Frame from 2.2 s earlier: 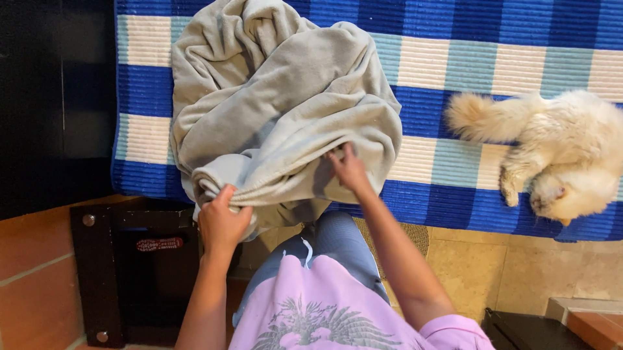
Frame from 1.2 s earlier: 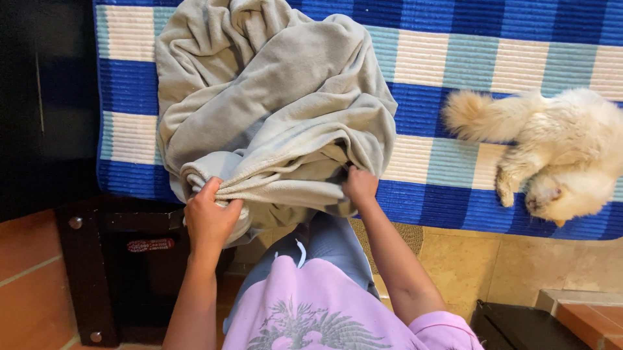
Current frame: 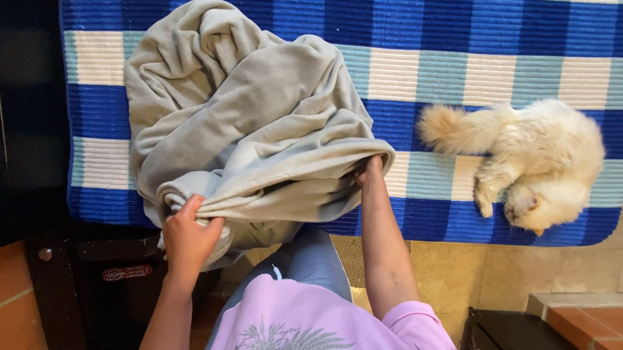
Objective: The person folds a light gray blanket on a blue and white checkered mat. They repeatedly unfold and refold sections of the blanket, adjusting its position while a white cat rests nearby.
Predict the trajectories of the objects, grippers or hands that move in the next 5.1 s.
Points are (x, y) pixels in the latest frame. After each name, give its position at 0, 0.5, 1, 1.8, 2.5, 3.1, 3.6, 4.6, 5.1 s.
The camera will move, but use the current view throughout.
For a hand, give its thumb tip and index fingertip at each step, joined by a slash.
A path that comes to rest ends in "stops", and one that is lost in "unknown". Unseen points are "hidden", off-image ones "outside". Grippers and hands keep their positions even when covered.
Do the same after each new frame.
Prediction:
light gray fleece blanket: (248, 131) (251, 134) (262, 136) (258, 138) (252, 134) (254, 139) (258, 135) (257, 145) (250, 169)
left hand: (218, 216)/(209, 211) (174, 210)/(164, 206) (172, 224)/(168, 213) (189, 214)/(182, 210) (199, 219)/(192, 215) (192, 225)/(184, 225) (196, 236)/(188, 236) (179, 239)/(169, 241) (129, 239)/(113, 230)
right hand: (363, 151)/(365, 151) (393, 177)/(403, 173) (436, 191)/(437, 188) (422, 169)/(423, 170) (365, 176)/(388, 181) (442, 194)/(447, 167) (456, 169)/(454, 167) (453, 193)/(466, 194) (573, 162)/(593, 165)

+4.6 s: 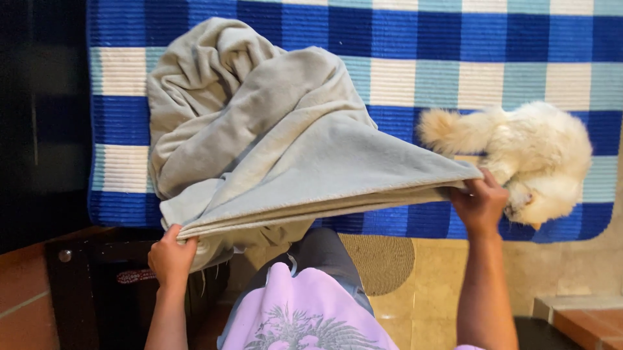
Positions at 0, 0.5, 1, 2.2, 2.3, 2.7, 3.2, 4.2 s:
light gray fleece blanket: (268, 141) (265, 157) (300, 156) (270, 148) (267, 122) hidden outside outside
left hand: (194, 233)/(185, 235) (156, 222)/(141, 215) (188, 224)/(179, 211) (242, 195)/(235, 180) (258, 152)/(250, 129) outside (33, 20)/outside outside
right hand: (448, 179)/(460, 178) (552, 144)/(569, 145) outside (320, 203)/(314, 205) (272, 178)/(266, 184) outside outside outside

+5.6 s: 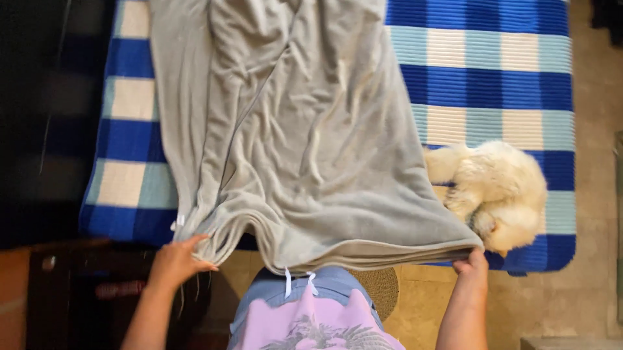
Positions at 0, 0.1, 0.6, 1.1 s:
light gray fleece blanket: (297, 131) (296, 140) (290, 155) (282, 160)
left hand: (216, 270)/(206, 236) (202, 279)/(198, 249) (91, 293)/(113, 272) (143, 307)/(157, 293)
right hand: (469, 233)/(466, 229) (453, 235)/(453, 233) (324, 249)/(322, 227) (285, 275)/(289, 252)

